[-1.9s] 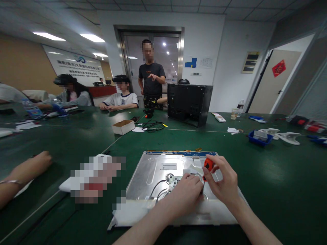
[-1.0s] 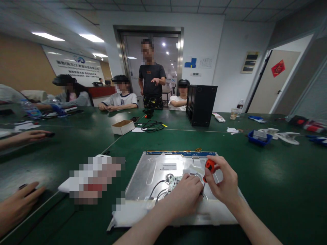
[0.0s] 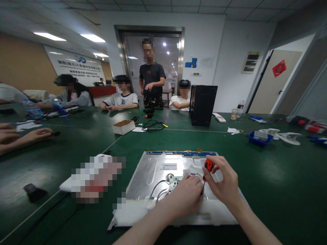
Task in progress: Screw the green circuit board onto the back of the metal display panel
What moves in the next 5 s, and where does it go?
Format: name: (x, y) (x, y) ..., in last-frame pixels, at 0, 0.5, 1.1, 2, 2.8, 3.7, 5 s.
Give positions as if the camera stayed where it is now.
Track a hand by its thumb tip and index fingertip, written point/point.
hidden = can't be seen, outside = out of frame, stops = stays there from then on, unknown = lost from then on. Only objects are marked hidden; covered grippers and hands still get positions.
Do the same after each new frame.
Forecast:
orange and black screwdriver: (208, 167) (208, 167) (207, 168) (212, 169) (218, 165) (222, 181) (272, 181)
metal display panel: (179, 189) (179, 189) (179, 189) (179, 189) (179, 189) (185, 185) (234, 179)
left hand: (202, 195)/(204, 193) (202, 196)/(204, 193) (202, 196)/(206, 192) (201, 197)/(203, 196) (192, 183)/(195, 177) (147, 194)/(147, 179) (219, 198)/(203, 175)
right hand: (206, 167)/(206, 158) (206, 167)/(206, 159) (205, 170)/(206, 160) (207, 168)/(209, 159) (214, 163)/(214, 153) (221, 182)/(216, 183) (263, 180)/(262, 185)

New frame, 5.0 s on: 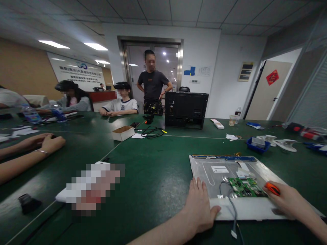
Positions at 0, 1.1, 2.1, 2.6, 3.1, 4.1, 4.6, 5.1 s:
orange and black screwdriver: (273, 189) (271, 185) (267, 181) (276, 186) (256, 179) hidden hidden (269, 192)
metal display panel: (235, 186) (238, 185) (255, 184) (261, 183) (277, 182) hidden hidden (292, 188)
left hand: (221, 207)/(204, 183) (224, 205)/(207, 181) (252, 202)/(231, 179) (259, 200)/(236, 177) (251, 191)/(245, 181) (237, 234)/(238, 225) (240, 234)/(239, 225) (241, 233)/(237, 220)
right hand: (264, 188)/(264, 193) (269, 187)/(264, 183) (259, 184)/(257, 182) (271, 190)/(267, 189) (250, 179)/(254, 186) unknown

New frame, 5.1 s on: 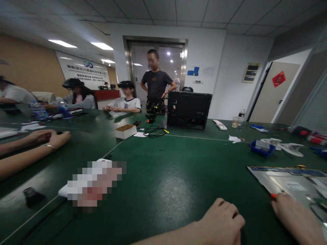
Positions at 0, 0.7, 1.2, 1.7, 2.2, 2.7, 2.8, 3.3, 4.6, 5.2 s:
orange and black screwdriver: (274, 197) (169, 221) (208, 215) (232, 215) (230, 221) (215, 205) (215, 205) (213, 208) (180, 181) (189, 176)
metal display panel: (299, 194) (234, 210) (198, 210) (183, 207) (180, 207) stops
left hand: (243, 238)/(240, 225) (200, 183)/(200, 179) (170, 182)/(175, 175) (161, 176)/(167, 172) (161, 172)/(161, 172) (161, 171)/(157, 178) (160, 173)/(155, 180) (155, 194)/(157, 193) (150, 223)/(154, 216) (159, 210)/(159, 209)
right hand: (274, 199)/(277, 208) (174, 233)/(170, 223) (210, 211)/(206, 197) (226, 214)/(223, 201) (224, 220)/(221, 207) (211, 207)/(208, 209) (211, 208)/(209, 211) (208, 212)/(208, 215) (178, 185)/(179, 186) (187, 179)/(186, 181)

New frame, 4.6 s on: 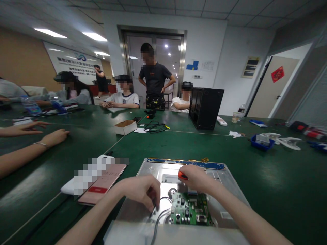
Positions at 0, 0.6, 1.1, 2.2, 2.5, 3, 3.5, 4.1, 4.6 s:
orange and black screwdriver: (183, 176) (191, 170) (204, 175) (213, 187) (211, 186) (211, 185) (210, 188) (211, 191) (222, 176)
green circuit board: (190, 208) (190, 208) (190, 208) (190, 204) (188, 188) (188, 184) (190, 207) stops
left hand: (155, 217)/(159, 211) (164, 204)/(163, 204) (170, 179)/(169, 180) (171, 205)/(180, 196) (176, 192)/(170, 199) (175, 190)/(170, 197) (174, 205)/(177, 195) (176, 219)/(180, 194) (179, 205)/(177, 195)
right hand: (181, 180)/(182, 181) (190, 174)/(188, 176) (201, 178)/(198, 177) (210, 195)/(201, 192) (208, 191)/(207, 193) (206, 190)/(208, 194) (210, 204)/(201, 192) (210, 207)/(201, 194) (212, 160)/(208, 171)

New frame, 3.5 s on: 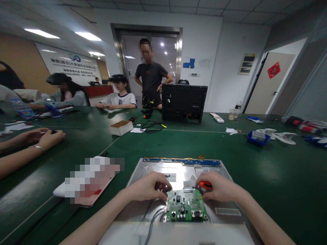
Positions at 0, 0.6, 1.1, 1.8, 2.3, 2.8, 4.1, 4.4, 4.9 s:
orange and black screwdriver: (205, 185) (206, 188) (217, 173) (212, 165) (194, 157) (194, 164) (193, 154) (191, 152) (184, 157)
green circuit board: (185, 205) (186, 206) (185, 205) (190, 199) stops
left hand: (168, 203)/(172, 194) (170, 217)/(175, 193) (174, 204)/(172, 194) (169, 164)/(168, 166) (171, 168)/(170, 172) (170, 173)/(170, 175) (173, 189)/(176, 188) stops
right hand: (204, 201)/(196, 189) (204, 205)/(197, 191) (207, 157)/(203, 169) (208, 152)/(209, 165) (193, 145)/(193, 158) (195, 147)/(192, 161) (192, 148)/(194, 149) (187, 152)/(195, 141) (180, 162)/(186, 142)

